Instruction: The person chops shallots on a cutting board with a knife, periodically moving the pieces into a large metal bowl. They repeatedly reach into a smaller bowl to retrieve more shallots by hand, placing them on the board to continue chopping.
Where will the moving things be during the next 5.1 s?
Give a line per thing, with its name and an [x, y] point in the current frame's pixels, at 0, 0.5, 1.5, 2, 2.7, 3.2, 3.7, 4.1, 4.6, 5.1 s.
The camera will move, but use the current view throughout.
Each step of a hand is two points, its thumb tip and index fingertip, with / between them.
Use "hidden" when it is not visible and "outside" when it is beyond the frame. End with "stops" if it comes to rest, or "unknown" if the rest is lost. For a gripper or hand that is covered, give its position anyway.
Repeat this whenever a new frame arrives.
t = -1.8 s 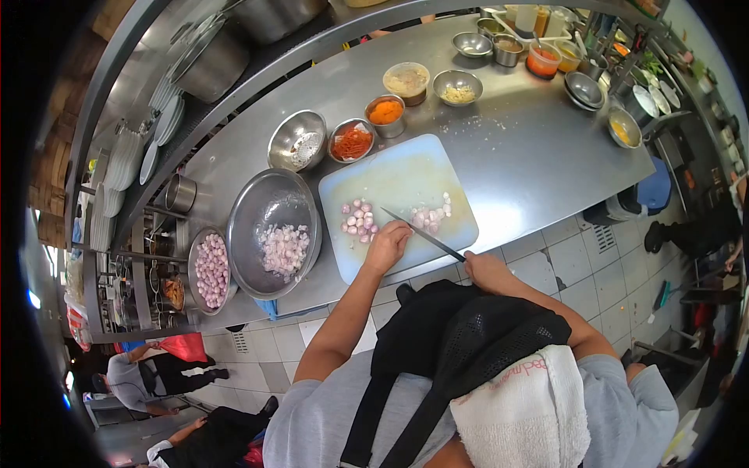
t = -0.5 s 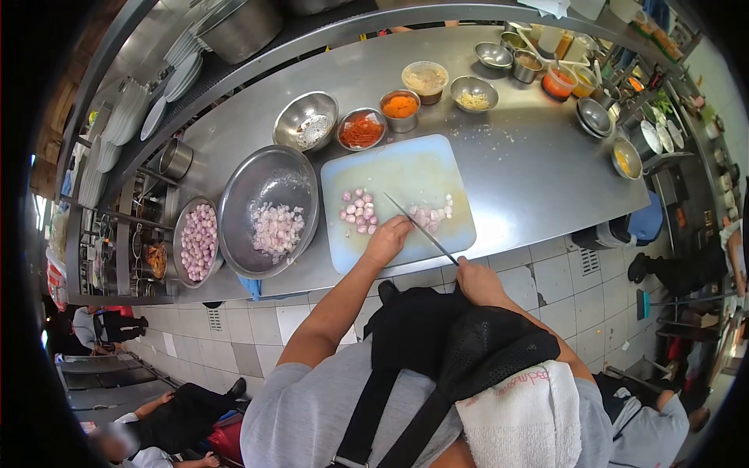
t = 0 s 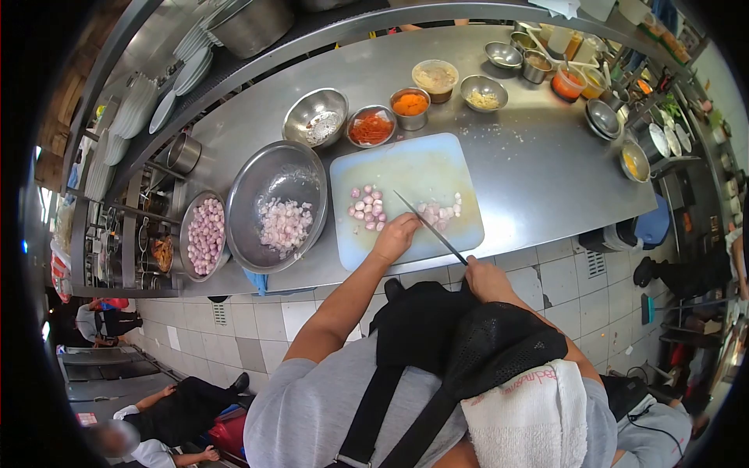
small peeled shallot: hidden hidden hidden [371, 204] [415, 222] stops
left hand: [415, 224]/[419, 223] [415, 223]/[417, 221] [410, 226]/[413, 223] [381, 209]/[373, 195] [416, 228]/[417, 223] [415, 227]/[416, 224] [414, 229]/[415, 225] [419, 225]/[421, 217] [415, 227]/[420, 223] [413, 226]/[418, 222]
right hand: [470, 268]/[472, 266] [464, 265]/[467, 262] [459, 255]/[464, 253] [468, 275]/[471, 274] [471, 267]/[476, 264] [469, 269]/[472, 265] [470, 268]/[473, 265] [467, 262]/[471, 260] [469, 270]/[475, 264] [463, 266]/[467, 260]

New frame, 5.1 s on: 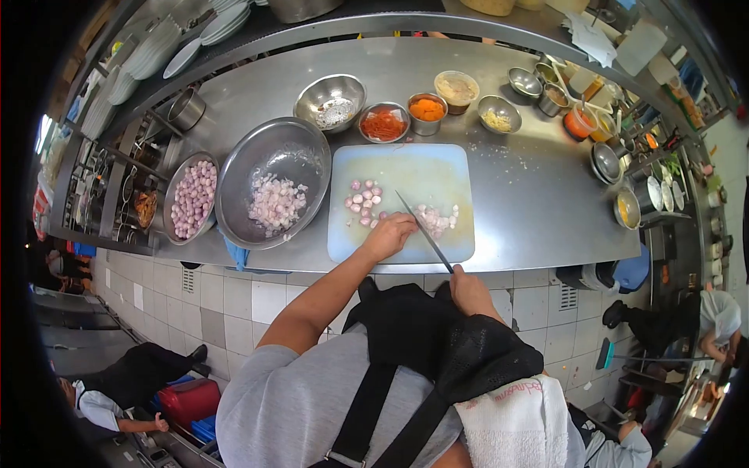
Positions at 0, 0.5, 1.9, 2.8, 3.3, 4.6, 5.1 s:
yellow-handled chef's knife: [433, 245] [433, 244] [432, 243] [433, 245] [434, 248] [433, 250] [468, 232]
left hand: [409, 229]/[415, 227] [408, 229]/[414, 227] [406, 227]/[412, 227] [404, 229]/[411, 227] [406, 229]/[410, 227] [405, 230]/[407, 227] [404, 248]/[406, 238]
right hand: [451, 277]/[455, 272] [452, 276]/[456, 271] [453, 272]/[457, 268] [453, 276]/[459, 274] [456, 278]/[461, 275] [456, 279]/[460, 277] [484, 267]/[494, 249]

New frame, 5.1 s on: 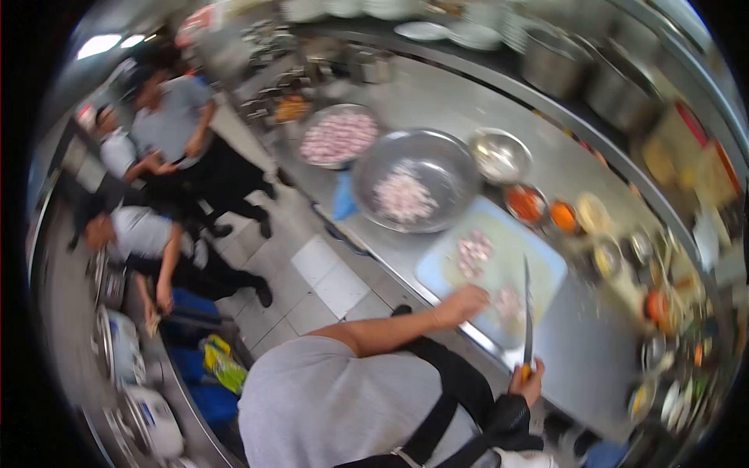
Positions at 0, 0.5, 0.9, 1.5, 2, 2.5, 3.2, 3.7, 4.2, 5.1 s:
yellow-handled chef's knife: [529, 331] [518, 340] [535, 357] [532, 357] [518, 343] [490, 322] [470, 258] [515, 307] [522, 348] [475, 277]
pile of chopped shallots: [508, 304] [508, 304] [521, 307] [515, 305] [512, 304] [512, 298] [410, 128] hidden hidden hidden
left hand: [478, 307]/[486, 301] [516, 359]/[533, 336] [520, 323]/[529, 304] [520, 303]/[521, 282] [530, 307]/[531, 288] [518, 293]/[527, 284] [407, 116]/[408, 113] [414, 163]/[407, 154] [501, 296]/[509, 274] [498, 224]/[507, 202]
right hand: [519, 364]/[536, 357] [518, 371]/[535, 358] [537, 395]/[555, 386] [528, 381]/[527, 376] [509, 363]/[504, 362] [481, 338]/[476, 340] [465, 298]/[461, 292] [506, 339]/[505, 336] [509, 373]/[511, 370] [462, 299]/[462, 296]

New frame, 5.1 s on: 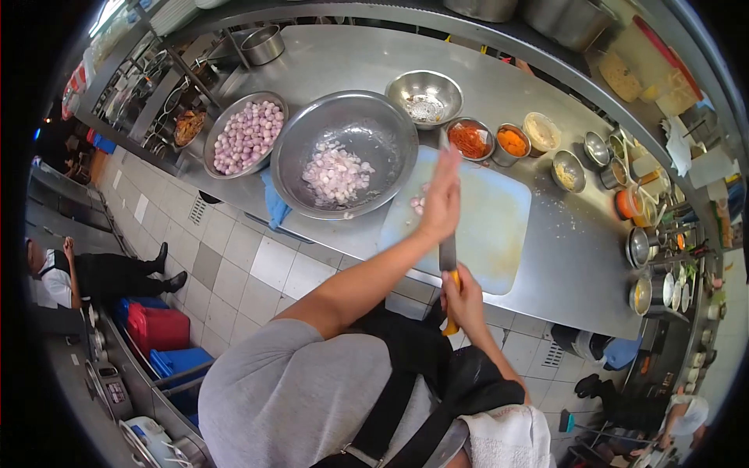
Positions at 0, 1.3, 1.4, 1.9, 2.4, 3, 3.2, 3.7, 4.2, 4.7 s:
yellow-handled chef's knife: [448, 243] [496, 277] [497, 277] [496, 278] [490, 277] [490, 277] [490, 279] [497, 279] [493, 273] [492, 273]
left hand: [457, 180]/[459, 153] [480, 251]/[482, 241] [482, 249]/[485, 240] [479, 248]/[483, 247] [479, 248]/[481, 248] [478, 248]/[482, 248] [479, 249]/[482, 248] [483, 250]/[491, 247] [481, 252]/[485, 250] [480, 253]/[484, 251]
right hand: [444, 272]/[442, 267] [497, 315]/[503, 307] [499, 315]/[503, 307] [503, 319]/[507, 306] [495, 319]/[499, 307] [495, 317]/[498, 308] [496, 317]/[498, 312] [500, 315]/[502, 307] stops

